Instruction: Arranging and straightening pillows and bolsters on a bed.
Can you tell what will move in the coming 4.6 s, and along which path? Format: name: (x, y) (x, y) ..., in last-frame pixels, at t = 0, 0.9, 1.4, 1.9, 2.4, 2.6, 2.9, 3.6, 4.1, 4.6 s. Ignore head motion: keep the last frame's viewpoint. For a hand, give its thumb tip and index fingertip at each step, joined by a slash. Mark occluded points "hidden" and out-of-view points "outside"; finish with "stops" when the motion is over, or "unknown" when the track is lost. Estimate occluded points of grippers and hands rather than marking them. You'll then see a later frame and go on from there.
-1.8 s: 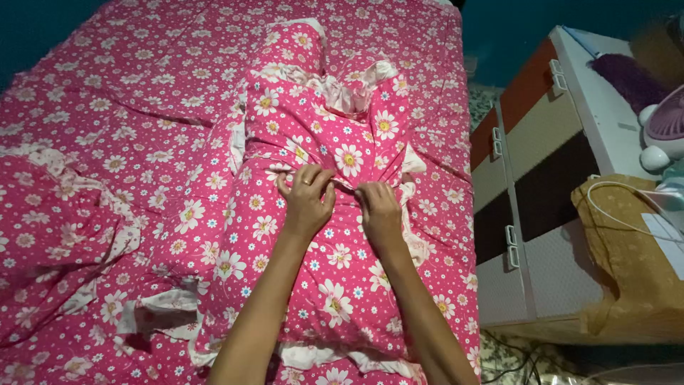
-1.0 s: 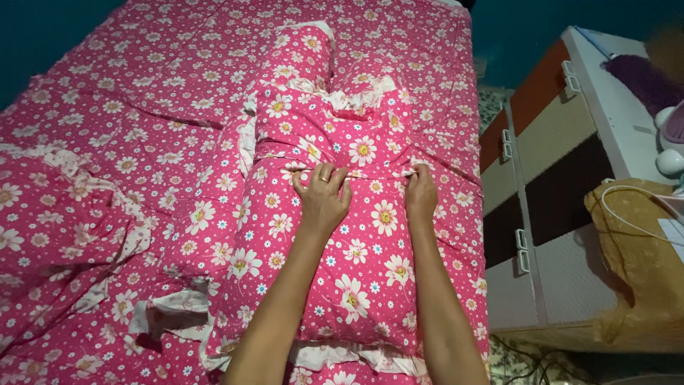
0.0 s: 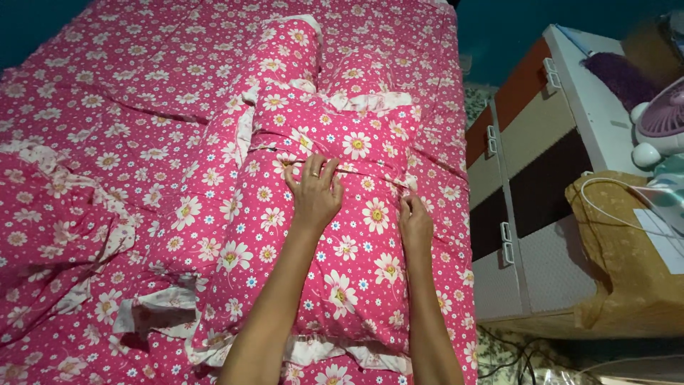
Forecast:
left hand: (337, 179)/(333, 161) (286, 136)/(296, 128) (280, 145)/(275, 134) (267, 152)/(269, 147) (258, 175)/(267, 169) (269, 172)/(270, 171) (277, 171)/(273, 166) (274, 166)/(231, 149) (261, 168)/(240, 157) (254, 180)/(257, 182)
right hand: (405, 202)/(405, 201) (358, 178)/(367, 161) (359, 179)/(367, 163) (360, 181)/(367, 165) (359, 181)/(367, 166) (365, 180)/(374, 167) (370, 177)/(386, 166) (390, 185)/(398, 178) (402, 197)/(404, 198) (413, 203)/(403, 204)

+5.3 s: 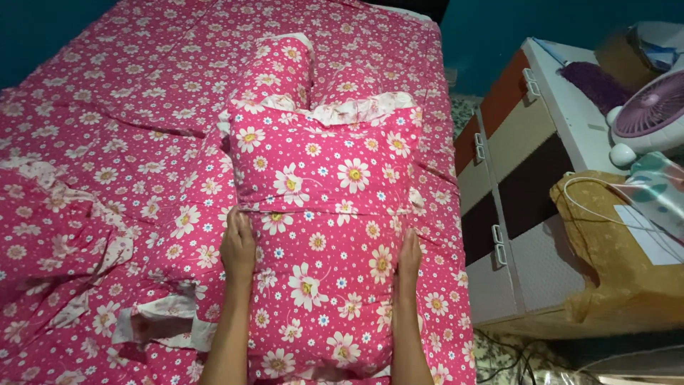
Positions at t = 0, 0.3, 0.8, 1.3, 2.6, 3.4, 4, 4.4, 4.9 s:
pink floral pillow with white ruffles: (323, 237) (320, 228) (343, 225) (355, 230) (197, 214) (182, 224) (313, 214) (304, 223) (305, 226)
left hand: (242, 216)/(235, 205) (241, 216)/(220, 197) (271, 233)/(244, 202) (319, 239)/(305, 189) (178, 300)/(130, 260) (80, 310)/(50, 295) (223, 280)/(210, 258) (166, 294)/(188, 287) (186, 282)/(188, 276)
right hand: (412, 230)/(410, 228) (405, 241)/(395, 239) (445, 259)/(438, 235) (412, 246)/(406, 211) (193, 252)/(188, 213) (287, 230)/(285, 228) (407, 208)/(401, 204) (386, 207)/(402, 188) (311, 229)/(311, 210)

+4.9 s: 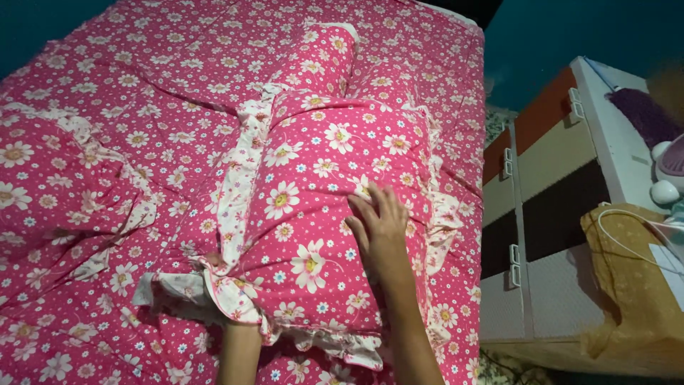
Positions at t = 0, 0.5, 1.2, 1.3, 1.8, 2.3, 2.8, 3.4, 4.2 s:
left hand: (212, 256)/(214, 250) (268, 249)/(232, 220) (306, 229)/(303, 207) (305, 229)/(302, 216) (281, 231)/(269, 219) (265, 218)/(263, 218) (260, 233)/(258, 234) (245, 240)/(247, 237) (257, 237)/(258, 234)
right hand: (347, 220)/(349, 201) (354, 214)/(357, 208) (354, 245)/(358, 243) (354, 249)/(359, 246) (363, 230)/(363, 226) (316, 230)/(314, 212) (302, 241)/(302, 239) (300, 234)/(307, 222) (403, 231)/(406, 222)

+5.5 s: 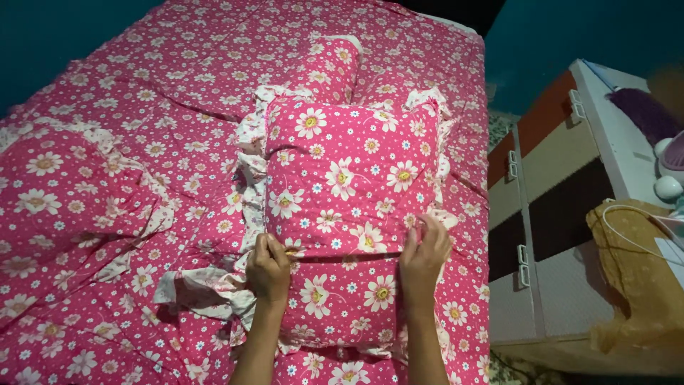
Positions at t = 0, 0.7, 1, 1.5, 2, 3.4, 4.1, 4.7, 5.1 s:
left hand: (270, 236)/(273, 242) (256, 209)/(246, 203) (262, 200)/(255, 202) (263, 220)/(248, 208) (287, 237)/(268, 218) (266, 233)/(245, 213) (300, 214)/(289, 191) (350, 165)/(346, 146) (349, 164)/(344, 145)
right hand: (414, 232)/(419, 218) (328, 212)/(331, 188) (330, 211)/(333, 187) (335, 206)/(338, 184) (333, 136)/(343, 113) (341, 147)/(352, 129) (380, 161)/(397, 146) (375, 165)/(390, 149) (385, 160)/(400, 149)

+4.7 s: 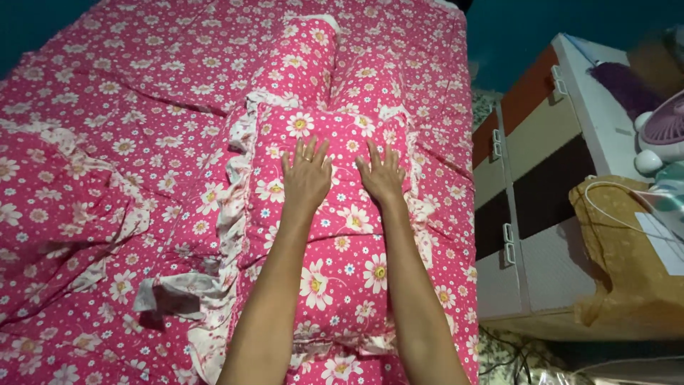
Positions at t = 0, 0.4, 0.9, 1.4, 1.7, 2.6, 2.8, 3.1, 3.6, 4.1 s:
left hand: (329, 161)/(324, 140) (328, 159)/(322, 139) (331, 156)/(322, 136) (334, 151)/(325, 132) (334, 151)/(326, 132) (332, 162)/(325, 142) (333, 163)/(327, 142) (331, 166)/(323, 145) (337, 180)/(323, 153) (358, 218)/(347, 182)
right hand: (355, 159)/(371, 140) (365, 152)/(382, 139) (372, 153)/(386, 142) (377, 154)/(389, 144) (380, 151)/(390, 143) (385, 190)/(391, 174) (386, 198)/(391, 181) (373, 204)/(383, 182) (350, 223)/(358, 197) (347, 264)/(353, 233)

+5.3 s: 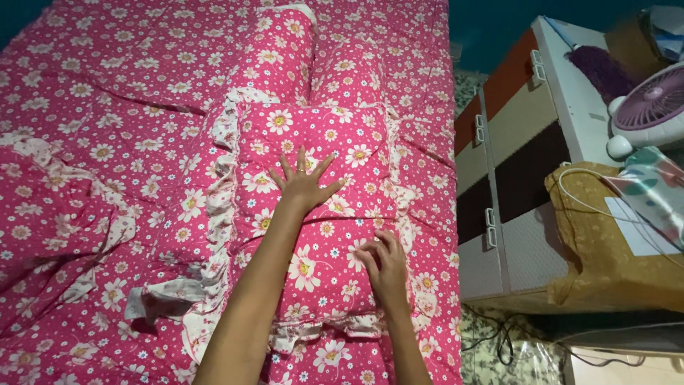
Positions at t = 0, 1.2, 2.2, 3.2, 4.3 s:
pink floral pillow with white ruffles: (310, 212) (319, 213) (314, 211) (313, 217) (313, 225)
left hand: (345, 186)/(331, 156) (350, 179)/(336, 151) (381, 182)/(373, 159) (298, 174)/(287, 152) (272, 205)/(260, 182)
right hand: (358, 253)/(363, 249) (405, 252)/(418, 242) (419, 285)/(417, 288) (345, 177)/(361, 155) (335, 194)/(353, 172)

